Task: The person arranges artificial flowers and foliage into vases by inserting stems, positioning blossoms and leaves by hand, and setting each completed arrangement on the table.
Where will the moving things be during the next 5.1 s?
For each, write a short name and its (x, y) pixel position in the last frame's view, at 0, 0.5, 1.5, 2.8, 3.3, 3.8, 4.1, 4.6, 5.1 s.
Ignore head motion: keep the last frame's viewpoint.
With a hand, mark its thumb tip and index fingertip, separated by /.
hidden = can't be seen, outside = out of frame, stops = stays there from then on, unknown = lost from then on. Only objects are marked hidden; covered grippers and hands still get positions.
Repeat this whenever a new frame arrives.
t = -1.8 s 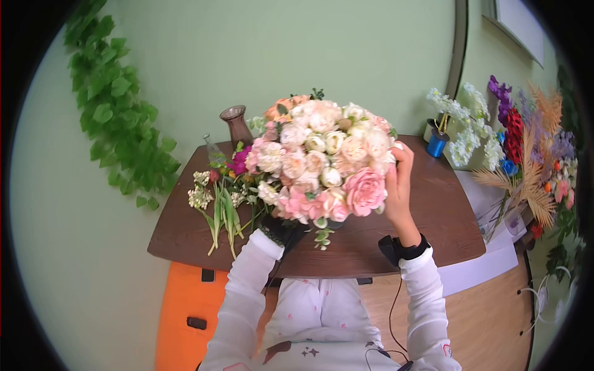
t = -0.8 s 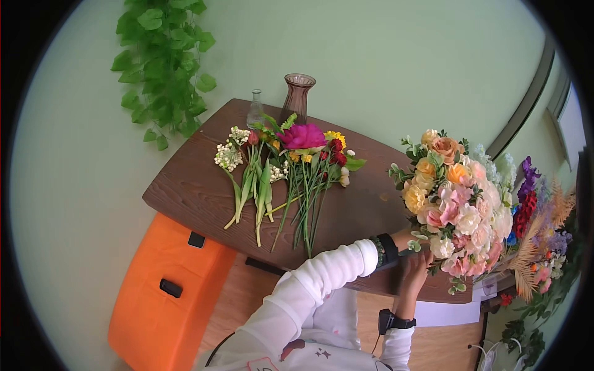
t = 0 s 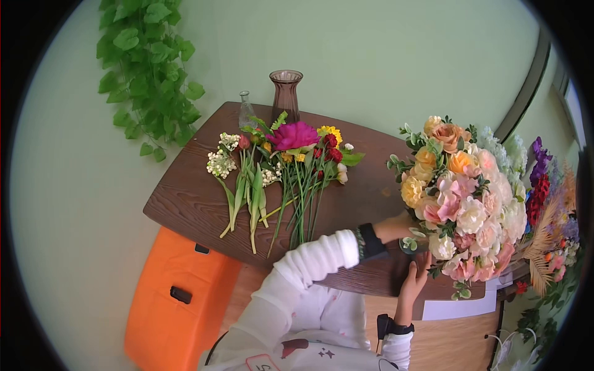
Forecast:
pink and cream bouquet in a vase: (459, 202) (456, 204) (456, 204) (456, 204) (453, 200) (438, 189) (421, 182) (433, 187) (433, 187)
white bud stem with a green leaf: (331, 169) (331, 169) (336, 157) (319, 86) (303, 117) (308, 137) (306, 150) (324, 180) (338, 193)
stem with pale pink-white blossoms: (327, 182) (327, 182) (328, 174) (318, 120) (315, 150) (317, 172) (315, 186) (329, 212) (345, 220)
small red flower stem: (329, 141) (329, 141) (329, 141) (344, 100) (340, 131) (345, 163) (345, 163) hidden hidden
left hand: (426, 241)/(431, 227) (329, 205)/(327, 186) (320, 188)/(318, 178) (328, 115)/(332, 116) (318, 140)/(327, 137) (320, 166)/(330, 160) (318, 181)/(328, 179) (334, 208)/(343, 204) (331, 240)/(336, 213)
right hand: (412, 265)/(427, 251) (412, 266)/(416, 260) (412, 270)/(417, 263) (414, 266)/(422, 258) (422, 256)/(424, 253) (408, 240)/(410, 237) (390, 234)/(391, 234) (343, 247)/(335, 239) (351, 234)/(342, 234)

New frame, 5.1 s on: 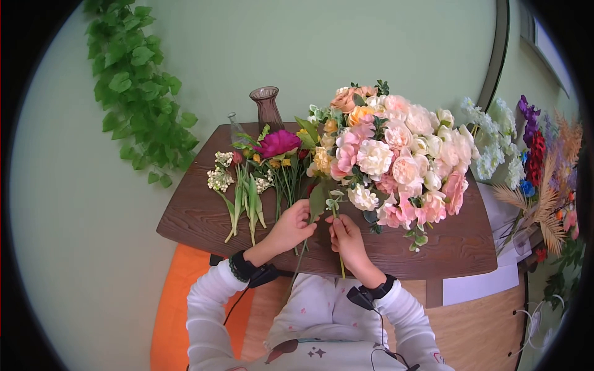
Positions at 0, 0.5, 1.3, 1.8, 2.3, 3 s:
white bud stem with a green leaf: (318, 185) (313, 189) (291, 196) (311, 195) (382, 251) (489, 261)
stem with pale pink-white blossoms: (334, 211) (328, 221) (313, 223) (314, 236) (332, 250) (326, 205)
left hand: (316, 228)/(317, 203) (300, 165)/(296, 147) (324, 247)/(339, 235) (330, 242)/(335, 246) (349, 264)/(355, 256) (321, 175)/(325, 180)
right hand: (335, 220)/(327, 221) (339, 249)/(330, 246) (334, 255)/(321, 251) (337, 256)/(340, 231) (359, 257)/(361, 244) (496, 260)/(489, 258)

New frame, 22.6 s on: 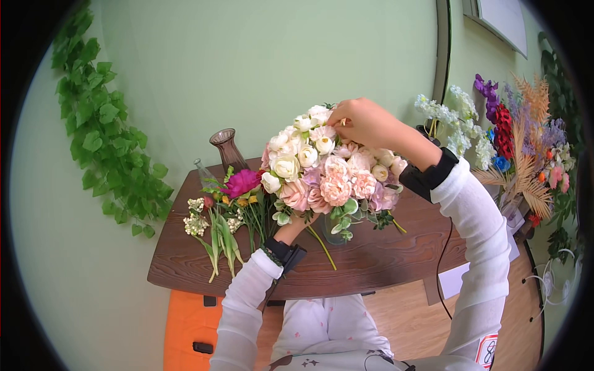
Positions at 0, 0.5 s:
right hand: (338, 128)/(332, 125) (345, 126)/(351, 126)

